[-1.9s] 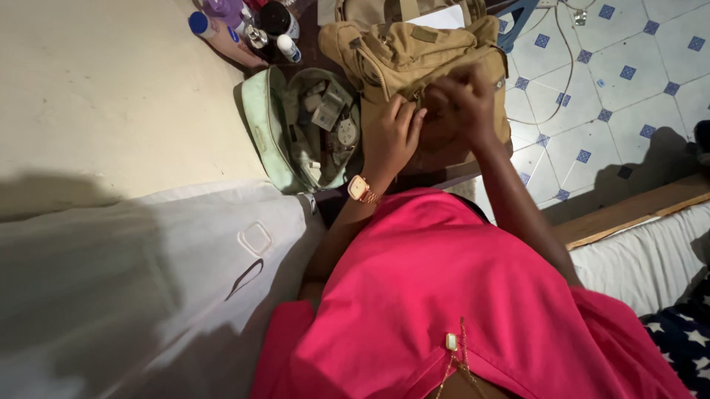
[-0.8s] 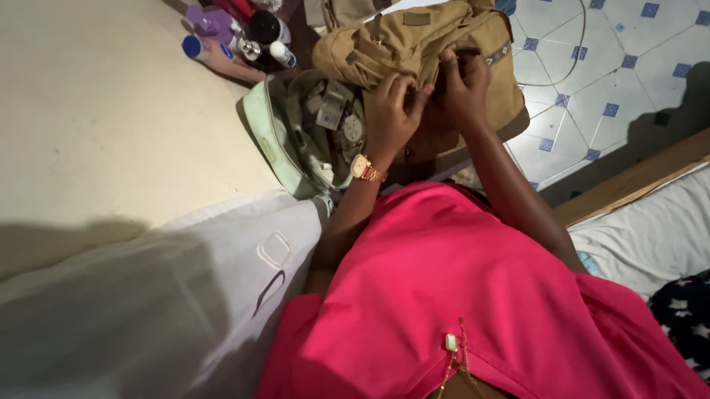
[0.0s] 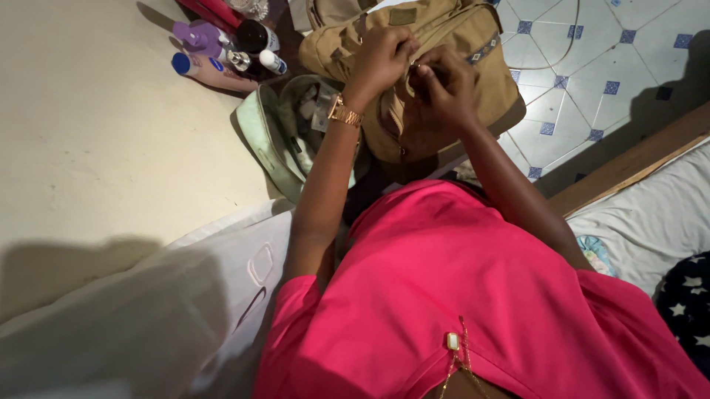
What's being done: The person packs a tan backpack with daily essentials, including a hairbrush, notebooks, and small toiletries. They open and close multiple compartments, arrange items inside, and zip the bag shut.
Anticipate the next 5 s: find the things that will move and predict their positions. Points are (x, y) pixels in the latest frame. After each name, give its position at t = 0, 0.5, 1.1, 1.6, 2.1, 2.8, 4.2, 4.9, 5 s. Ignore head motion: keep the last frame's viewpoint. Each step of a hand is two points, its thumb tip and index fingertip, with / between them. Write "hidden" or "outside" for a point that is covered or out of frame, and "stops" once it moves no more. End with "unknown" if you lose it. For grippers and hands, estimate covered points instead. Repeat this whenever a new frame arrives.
left hand: (418, 40)/(406, 49) (409, 70)/(410, 51) (401, 56)/(409, 55) (426, 32)/(412, 33) (421, 44)/(411, 39) (405, 66)/(405, 66) (372, 56)/(374, 64) (365, 35)/(353, 9) (361, 59)/(349, 48)
right hand: (420, 68)/(421, 64) (417, 67)/(417, 63) (410, 64)/(415, 62) (409, 79)/(409, 69) (422, 83)/(422, 74) (416, 81)/(413, 71) (406, 159)/(406, 149) (407, 150)/(405, 144) (406, 148)/(404, 141)

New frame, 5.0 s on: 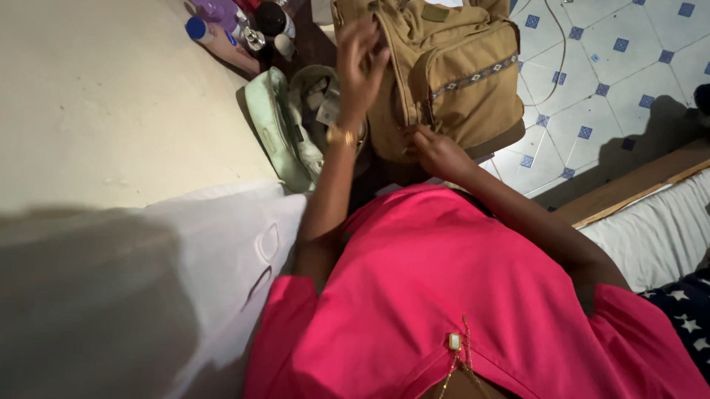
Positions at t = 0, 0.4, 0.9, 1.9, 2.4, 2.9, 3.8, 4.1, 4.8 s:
left hand: (387, 55)/(377, 42) (411, 157)/(390, 154) (422, 149)/(409, 141) (413, 150)/(410, 139) (412, 136)/(404, 140) (401, 122)/(404, 126) (414, 109)/(407, 113) (413, 111)/(407, 119) (408, 120)/(414, 113)
right hand: (413, 150)/(412, 143) (408, 131)/(407, 124) (409, 119)/(408, 116) (399, 116)/(398, 116) (390, 120)/(399, 129) (394, 116)/(395, 131) (395, 108)/(393, 123) (394, 118)/(392, 126) (381, 127)/(385, 124)

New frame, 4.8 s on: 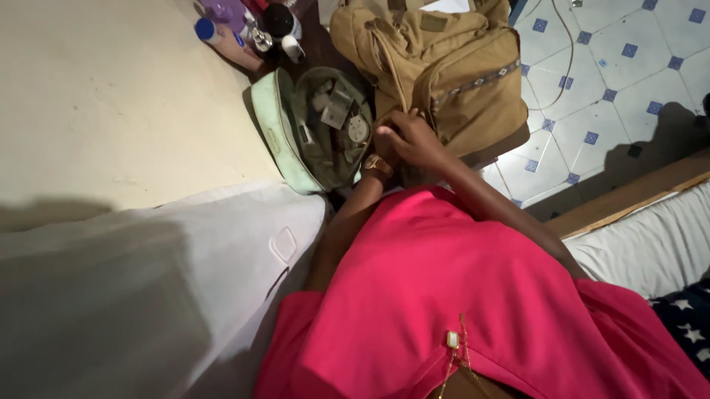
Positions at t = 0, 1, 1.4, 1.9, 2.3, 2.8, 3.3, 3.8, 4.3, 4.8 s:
left hand: (409, 123)/(415, 116) (405, 116)/(403, 119) (401, 113)/(405, 115) (406, 116)/(410, 107) (410, 113)/(404, 113) (397, 110)/(404, 118) (399, 111)/(403, 118) (407, 115)/(403, 118) (408, 118)/(401, 114) (408, 110)/(406, 107)
right hand: (382, 130)/(385, 127) (394, 109)/(393, 129) (403, 94)/(402, 111) (394, 119)/(389, 120) (402, 100)/(402, 120) (400, 104)/(399, 123) (397, 107)/(397, 127) (397, 106)/(396, 126) (394, 122)/(385, 112) (410, 112)/(405, 102)

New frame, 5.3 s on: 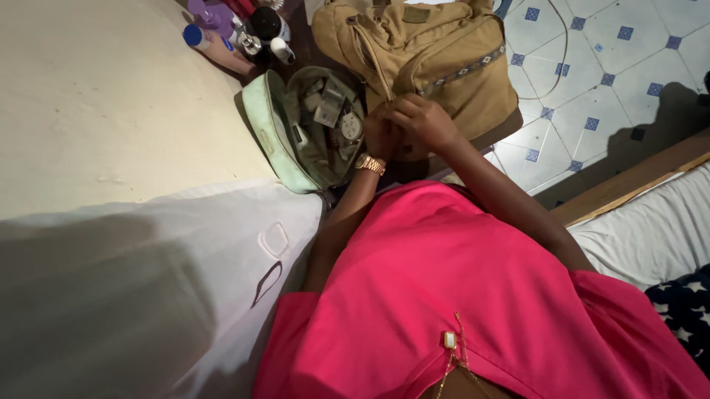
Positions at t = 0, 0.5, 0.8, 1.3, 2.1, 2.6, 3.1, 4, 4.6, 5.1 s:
right hand: (399, 139)/(388, 117) (398, 109)/(397, 103) (405, 123)/(395, 113) (394, 112)/(395, 102) (401, 119)/(395, 107) (396, 109)/(399, 101) (401, 124)/(398, 109) (405, 116)/(395, 104) (396, 109)/(398, 99) (406, 115)/(396, 107)

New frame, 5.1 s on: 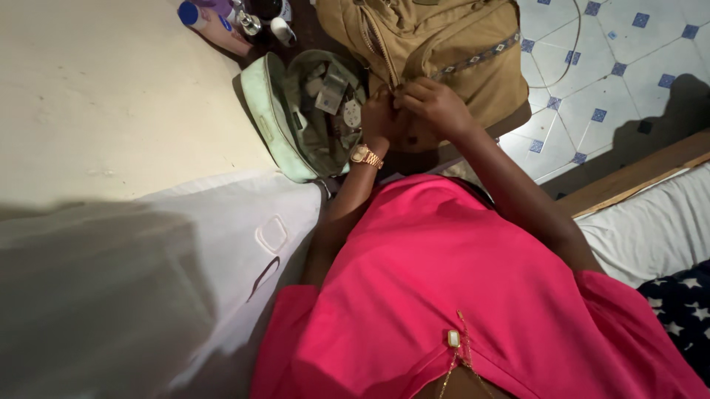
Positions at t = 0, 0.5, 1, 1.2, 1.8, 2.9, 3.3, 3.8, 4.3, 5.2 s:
left hand: (410, 100)/(396, 92) (403, 102)/(400, 97) (390, 95)/(392, 91) (390, 98)/(397, 88) (405, 98)/(398, 89) (405, 97)/(401, 88) (405, 99)/(402, 91) (391, 94)/(394, 89) (402, 95)/(398, 94) (405, 99)/(392, 97)
right hand: (411, 109)/(402, 101) (401, 98)/(404, 89) (413, 93)/(407, 86) (417, 103)/(410, 90) (407, 103)/(395, 92) (406, 110)/(400, 100) (397, 91)/(405, 85) (407, 110)/(399, 97) (409, 106)/(405, 93) (410, 114)/(403, 105)

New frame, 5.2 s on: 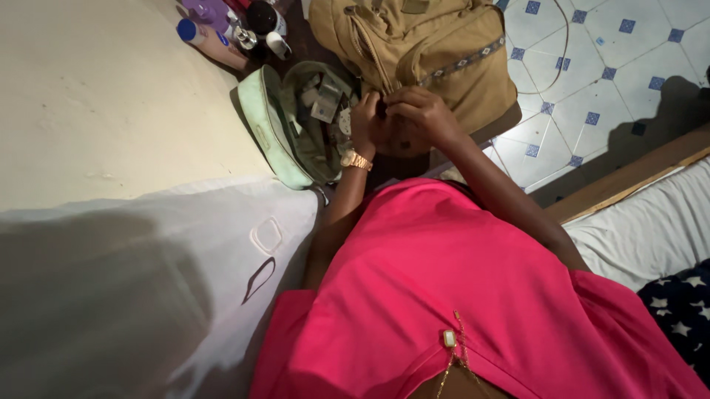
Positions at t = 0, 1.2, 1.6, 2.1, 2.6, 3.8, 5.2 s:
tan backpack: (422, 60) (422, 58) (419, 62) (431, 68) (425, 74) (429, 69) (479, 75)
left hand: (395, 104)/(383, 102) (400, 108)/(394, 106) (387, 92)/(383, 86) (395, 98)/(392, 101) (391, 87)/(387, 89) (396, 95)/(385, 109) (370, 102)/(370, 79)
right hand: (400, 117)/(393, 109) (385, 90)/(384, 84) (386, 89)/(382, 84) (394, 67)/(394, 61) (386, 92)/(380, 85) outside (591, 76)/(577, 58)

